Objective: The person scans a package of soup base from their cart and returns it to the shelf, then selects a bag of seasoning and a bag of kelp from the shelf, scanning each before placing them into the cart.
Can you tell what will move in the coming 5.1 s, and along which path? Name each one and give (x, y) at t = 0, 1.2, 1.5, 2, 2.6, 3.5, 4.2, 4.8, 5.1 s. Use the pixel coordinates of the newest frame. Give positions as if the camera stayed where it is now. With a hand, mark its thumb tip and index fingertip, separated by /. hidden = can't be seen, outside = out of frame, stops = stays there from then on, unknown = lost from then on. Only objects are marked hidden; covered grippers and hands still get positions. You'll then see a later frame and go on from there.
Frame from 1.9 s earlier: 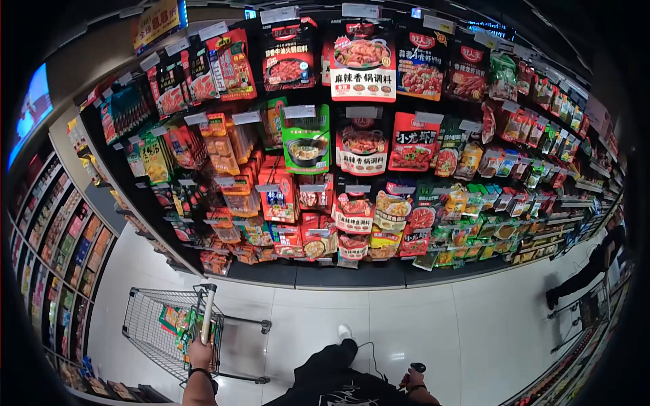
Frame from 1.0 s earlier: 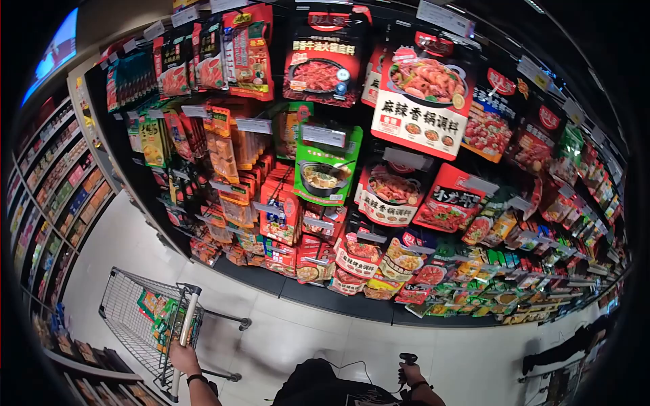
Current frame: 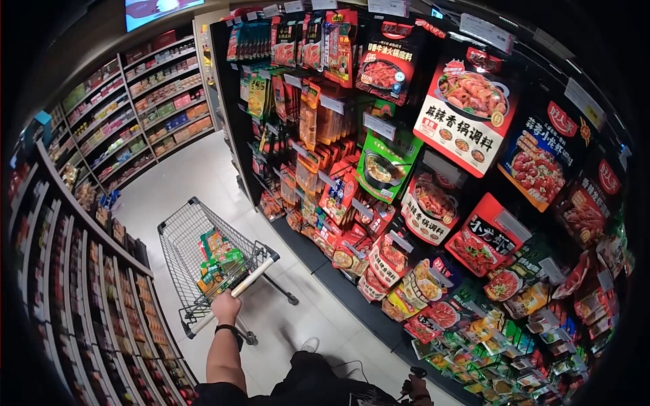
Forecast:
metal shopping cart: (211, 264) (220, 327) (213, 326) (221, 331) (233, 339) (242, 339) (229, 348) (241, 338) (250, 341)
black handheld barcode scanner: (417, 375) (382, 392) (383, 402) (400, 405) (407, 401) (403, 395) (391, 383) (398, 392) (395, 394)
left hand: (233, 299)/(231, 297) (270, 378)/(266, 371) (268, 379)/(270, 375) (262, 375)/(256, 370) (267, 386)/(259, 381) (277, 396)/(278, 391) (292, 386)/(285, 380) (292, 383)/(289, 381) (298, 386)/(297, 380)
right hand: (409, 376)/(409, 379) (374, 394)/(376, 396) (373, 404)/outside outside (397, 403)/(398, 405) (393, 397)/(394, 401) (385, 389)/(388, 390) (389, 397)/(392, 400) (387, 399)/(389, 402)

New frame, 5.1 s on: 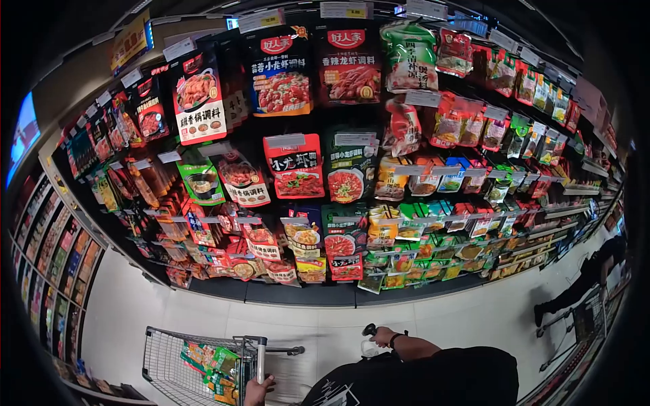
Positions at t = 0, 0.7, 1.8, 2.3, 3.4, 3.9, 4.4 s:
black handheld barcode scanner: (371, 331) (374, 335) (321, 323) (263, 358) (267, 378) (265, 380) (262, 399)
dark red crayfish seasoning packet: (348, 65) (348, 65) (348, 65) (348, 65) (346, 67) (347, 67) (277, 312)
left hand: (271, 378)/(270, 376) (271, 376)/(269, 376) (282, 363)/(269, 353) (286, 363)/(287, 355) (289, 380)/(290, 376) (286, 380)/(277, 373) (283, 403)/(273, 394)
right hand: (368, 340)/(374, 340) (372, 343)/(379, 346) (323, 334)/(331, 325) (307, 371)/(279, 349) (350, 83)/(357, 81) (372, 88)/(373, 88) (263, 329)/(257, 322)

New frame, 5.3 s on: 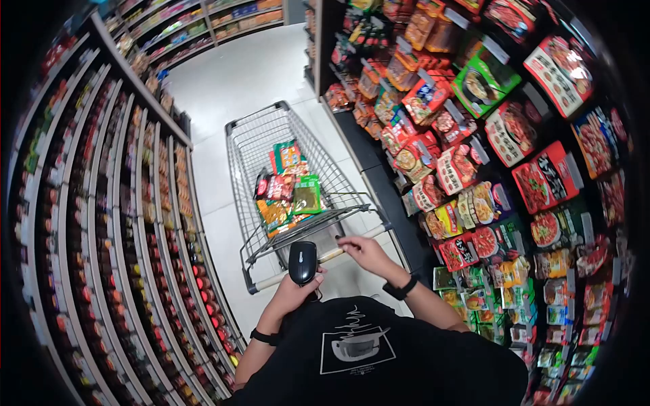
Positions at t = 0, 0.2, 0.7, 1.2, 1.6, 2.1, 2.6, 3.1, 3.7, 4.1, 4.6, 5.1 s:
metal shopping cart: (286, 191) (286, 191) (286, 191) (286, 191) (305, 195) (315, 211) (324, 233) (323, 258) (322, 280) (324, 291) (338, 303) (339, 313)
black handheld barcode scanner: (303, 262) (307, 248) (322, 247) (332, 257) (340, 265) (351, 283) (363, 308) (367, 331) (363, 351) (364, 360) (383, 364) (388, 373)
left hand: (322, 279)/(321, 268) (323, 261)/(321, 253) (337, 261)/(331, 250) (331, 278)/(326, 259) (341, 284)/(333, 256) (353, 301)/(345, 274) (366, 325)/(358, 302) (368, 343)/(359, 325) (364, 363)/(357, 348) (366, 371)/(362, 357) (387, 374)/(383, 359) (387, 384)/(386, 370)
right hand: (344, 248)/(341, 243) (381, 268)/(377, 262) (396, 346)/(393, 349) (411, 314)/(410, 312) (417, 342)/(413, 344) (441, 315)/(438, 315) (435, 309)/(432, 308) (440, 342)/(438, 344) (439, 356)/(436, 357) (446, 339)/(443, 336) (449, 346)/(449, 349) (453, 334)/(450, 333)

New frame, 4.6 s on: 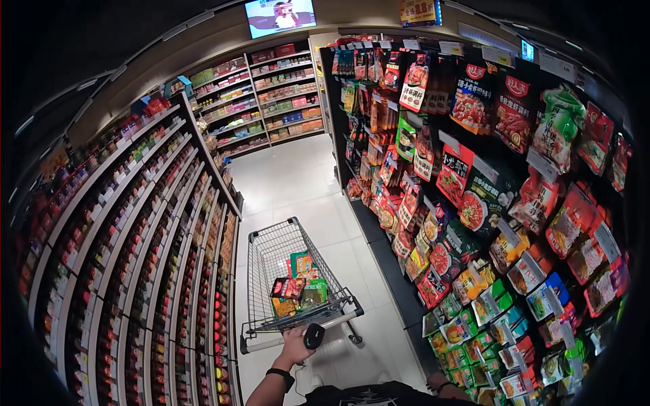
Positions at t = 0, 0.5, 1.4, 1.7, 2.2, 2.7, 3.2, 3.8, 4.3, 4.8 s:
metal shopping cart: (291, 281) (286, 286) (295, 291) (296, 288) (298, 288) (299, 286) (299, 286) (299, 289) stops
black handheld barcode scanner: (313, 336) (316, 349) stops
left hand: (315, 350)/(313, 332) (313, 361)/(316, 346) (311, 364)/(310, 353) stops
right hand: (425, 381)/(425, 386) (395, 332)/(393, 331) (348, 344)/(341, 332) stops

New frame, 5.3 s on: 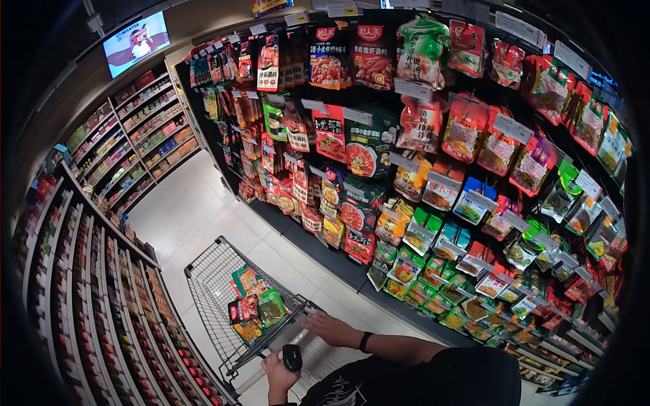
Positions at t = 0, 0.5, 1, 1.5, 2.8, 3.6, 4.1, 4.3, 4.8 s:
metal shopping cart: (244, 302) (250, 300) (258, 297) stops
black handheld barcode scanner: (291, 357) (298, 355) (307, 353) stops
green and white soup mix bag: (421, 52) (421, 52) (421, 52) (421, 52) (425, 46) (415, 38) (387, 98) (343, 215) (289, 299)
left hand: (298, 367)/(292, 358) (306, 367)/(293, 349) (313, 365)/(296, 343) (314, 364)/(301, 346) (313, 364)/(309, 351) stops
right hand: (319, 332)/(305, 325) (328, 329)/(314, 322) (406, 217)/(400, 202) (470, 83)/(467, 73) (443, 54)/(451, 60) (440, 43)/(437, 52) (412, 114)/(407, 117) (354, 219)/(355, 215) (288, 297)/(295, 292)

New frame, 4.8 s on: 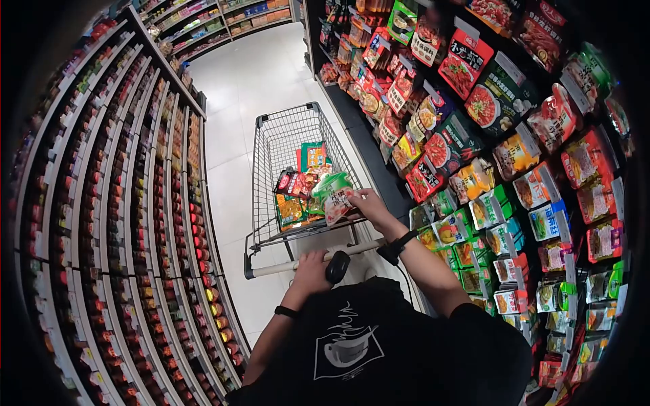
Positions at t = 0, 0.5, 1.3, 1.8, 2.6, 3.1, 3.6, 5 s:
metal shopping cart: (303, 185) (303, 185) (303, 185) (303, 185) (297, 181) (295, 186) (297, 188) (302, 206)
black handheld barcode scanner: (337, 267) (332, 260) (350, 220) (433, 194) (316, 203) (266, 223) (319, 262) (435, 364)
left hand: (331, 279)/(332, 265) (331, 276)/(330, 252) (339, 285)/(332, 252) (278, 311)/(274, 306) (294, 259)/(289, 258) (287, 275)/(284, 268) (286, 276)/(279, 270) (292, 295)/(284, 287)
right hand: (349, 196)/(356, 194) (362, 220)/(358, 216) (330, 257)/(328, 251) (422, 205)/(413, 210) (313, 222)/(313, 235) (260, 242)/(258, 253) (309, 276)/(302, 285) (415, 389)/(416, 383)

